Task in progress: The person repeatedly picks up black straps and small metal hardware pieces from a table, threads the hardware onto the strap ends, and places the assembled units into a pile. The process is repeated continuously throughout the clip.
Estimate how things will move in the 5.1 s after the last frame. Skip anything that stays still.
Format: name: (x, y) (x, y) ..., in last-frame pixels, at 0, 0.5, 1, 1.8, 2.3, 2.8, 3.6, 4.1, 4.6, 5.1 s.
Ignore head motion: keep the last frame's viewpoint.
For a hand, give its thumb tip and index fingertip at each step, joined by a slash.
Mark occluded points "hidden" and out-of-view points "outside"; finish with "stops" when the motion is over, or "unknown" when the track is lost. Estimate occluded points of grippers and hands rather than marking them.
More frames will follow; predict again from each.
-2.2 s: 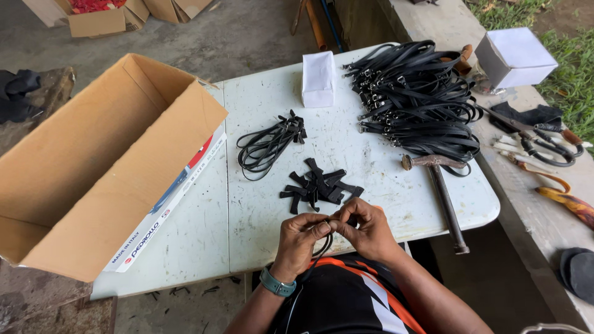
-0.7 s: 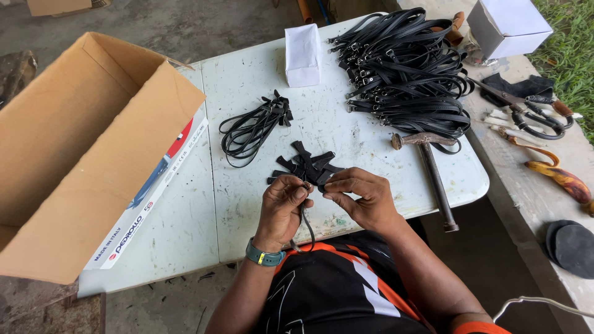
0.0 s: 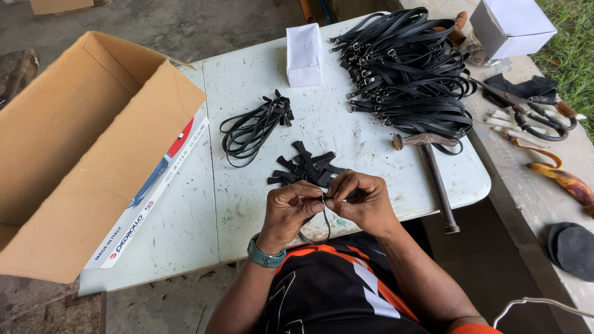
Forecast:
black looped strap with metal buckle: (327, 223) (328, 224) (323, 215) (332, 221) (326, 216) (329, 222) (333, 227) (337, 244) stops
small black leather tab: (340, 195) (339, 196) (332, 190) (339, 199) (337, 193) (341, 203) (343, 211) (346, 221) (347, 209) (342, 212)
left hand: (321, 207)/(319, 194) (323, 210)/(322, 200) (323, 199)/(320, 186) (326, 213)/(324, 203) (321, 202)/(318, 190) (326, 217)/(324, 204) (322, 218)/(323, 208) (322, 223)/(322, 213) (323, 216)/(322, 205) (322, 223)/(322, 213)
right hand: (328, 206)/(339, 204) (331, 204)/(340, 200) (330, 200)/(331, 192) (328, 208)/(336, 195) (331, 200)/(338, 191) (330, 211)/(340, 198) (333, 218)/(341, 210) (331, 225)/(344, 220) (332, 217)/(345, 212) (333, 222)/(340, 214)

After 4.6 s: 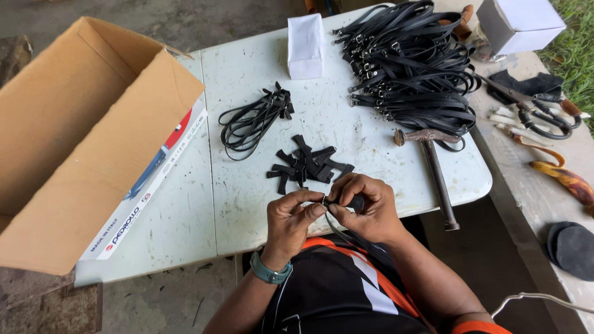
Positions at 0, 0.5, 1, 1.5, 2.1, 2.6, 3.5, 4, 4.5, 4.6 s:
black looped strap with metal buckle: (340, 232) (337, 234) (343, 226) (337, 233) (334, 233) (334, 211) (330, 209) (326, 211) (334, 219) (332, 223)
small black leather tab: (348, 202) (343, 205) (341, 196) (342, 204) (344, 204) (337, 205) (334, 203) (334, 206) (327, 200) (325, 199)
right hand: (332, 210)/(346, 205) (333, 215)/(341, 206) (333, 203)/(349, 197) (333, 218)/(348, 213) (329, 218)/(343, 208) (341, 210)/(348, 204) (342, 207)/(350, 194) (336, 209)/(347, 198) (332, 202)/(336, 195) (330, 202)/(336, 196)

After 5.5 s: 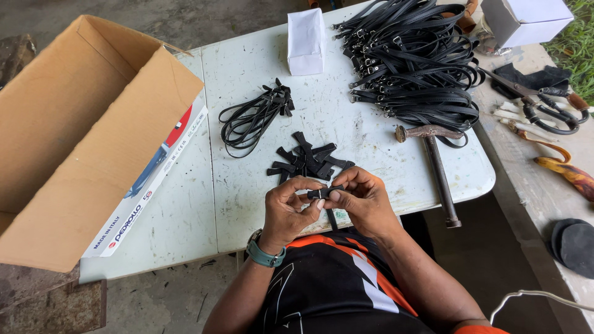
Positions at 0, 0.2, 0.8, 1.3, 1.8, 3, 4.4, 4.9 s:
black looped strap with metal buckle: (331, 218) (330, 219) (330, 214) (328, 209) (267, 120) hidden hidden hidden
small black leather tab: (324, 193) (323, 194) (317, 189) (313, 182) hidden hidden hidden hidden
black looped strap with metal buckle: hidden hidden hidden hidden hidden hidden (289, 201) (304, 191)
small black leather tab: hidden hidden hidden hidden hidden hidden (333, 143) (333, 160)
left hand: (320, 201)/(319, 185) (320, 201)/(320, 188) (312, 195)/(307, 180) (311, 189)/(306, 179) (266, 96)/(266, 90) (309, 137)/(311, 129) (296, 165)/(301, 161) (321, 156)/(318, 154)
right hand: (335, 193)/(336, 186) (333, 193)/(334, 187) (330, 202)/(331, 192) (326, 190)/(328, 183) (329, 198)/(328, 194) (429, 56)/(431, 55) (338, 151)/(339, 141) (341, 169)/(347, 163)

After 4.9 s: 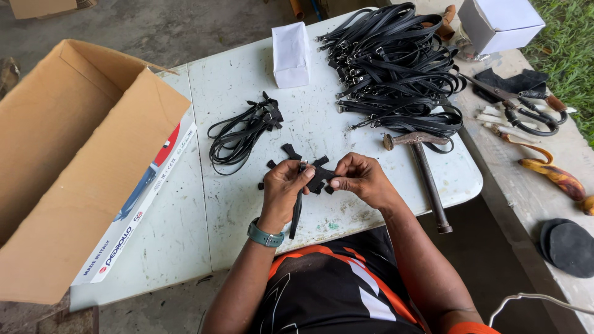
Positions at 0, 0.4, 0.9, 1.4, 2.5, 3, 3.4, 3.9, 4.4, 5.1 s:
black looped strap with metal buckle: (297, 206) (299, 209) (297, 215) (303, 219) (308, 225) (308, 226) (314, 221) (317, 219) (318, 228) (327, 218)
small black leather tab: (324, 173) (316, 167) (320, 168) (327, 178) (328, 192) (339, 201) (336, 197) (336, 191) (332, 198) (325, 198)
left hand: (311, 170)/(309, 168) (301, 168)/(296, 168) (306, 175)/(306, 172) (312, 174)/(309, 174) (310, 200)/(310, 187) (322, 206)/(322, 194) (320, 203)/(318, 191) (326, 198)/(326, 186) (324, 206)/(322, 192) (321, 207)/(319, 191)
right hand: (332, 182)/(338, 176) (331, 183)/(335, 161) (329, 171)/(327, 163) (320, 183)/(325, 177) (322, 201)/(332, 200) (330, 207)/(337, 203) (329, 203)/(340, 201) (335, 201)/(341, 194) (330, 207)/(335, 204) (330, 212)/(336, 200)

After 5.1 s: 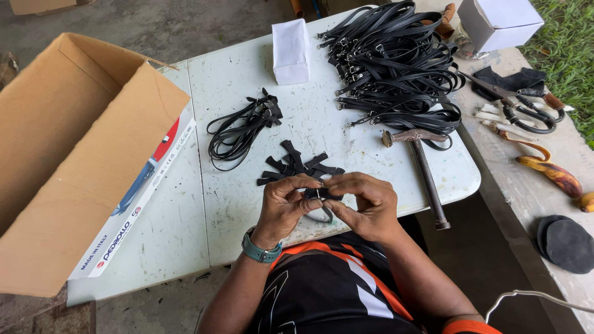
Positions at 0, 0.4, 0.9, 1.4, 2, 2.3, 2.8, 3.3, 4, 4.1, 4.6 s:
black looped strap with metal buckle: (325, 212) (322, 215) (293, 220) (223, 127) hidden hidden hidden hidden hidden hidden hidden
small black leather tab: (323, 193) (317, 195) (309, 184) hidden hidden hidden hidden hidden hidden hidden hidden
black looped strap with metal buckle: hidden hidden hidden hidden (422, 125) (333, 125) (280, 191) (290, 211) (283, 215) (287, 210) (291, 213)
small black leather tab: hidden hidden hidden hidden hidden hidden hidden (327, 148) (324, 154) (317, 159) (317, 180)
left hand: (319, 202)/(318, 186) (319, 205)/(319, 188) (308, 186)/(309, 173) (269, 100)/(267, 96) (256, 144)/(252, 135) (303, 165)/(302, 148) (278, 177)/(286, 166) (289, 187)/(294, 182) (284, 183)/(288, 177) (286, 181)/(289, 174) (297, 177)/(293, 176)
right hand: (328, 207)/(334, 195) (329, 206)/(335, 199) (322, 207)/(325, 189) (312, 218)/(310, 204) (367, 114)/(370, 109) (333, 126)/(335, 125) (331, 159)/(325, 152) (331, 151)/(334, 148) (335, 149)/(331, 155) (329, 158)/(326, 161) (308, 190)/(316, 177)

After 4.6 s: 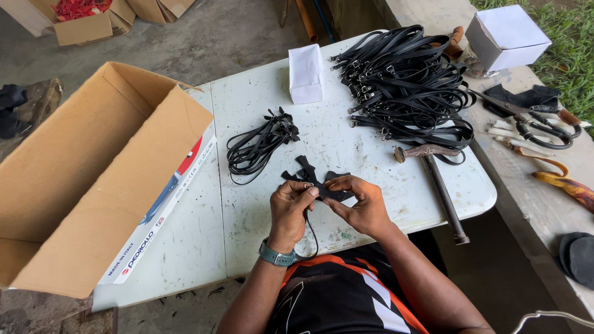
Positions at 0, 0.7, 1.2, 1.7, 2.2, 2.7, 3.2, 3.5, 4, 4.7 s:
black looped strap with metal buckle: (309, 225) (313, 227) (314, 233) (318, 238) (313, 241) (319, 242) (316, 239) (316, 241) (319, 248) (331, 242)
small black leather tab: (334, 193) (335, 197) (335, 198) (344, 206) (336, 212) (336, 212) (342, 211) (339, 215) (340, 215) (328, 214)
left hand: (314, 190)/(310, 188) (314, 191)/(317, 192) (316, 204)/(314, 190) (323, 215)/(322, 203) (330, 219)/(328, 209) (327, 219)/(326, 207) (330, 216)/(328, 205) (330, 219)/(328, 207) (336, 222)/(334, 209) (338, 223)/(339, 212)
right hand: (325, 203)/(333, 190) (331, 200)/(342, 200) (329, 206)/(340, 204) (331, 210)/(345, 210) (336, 210)/(343, 203) (332, 218)/(344, 218) (344, 220)/(347, 215) (347, 211)/(346, 211) (343, 215)/(353, 213) (341, 224)/(344, 221)

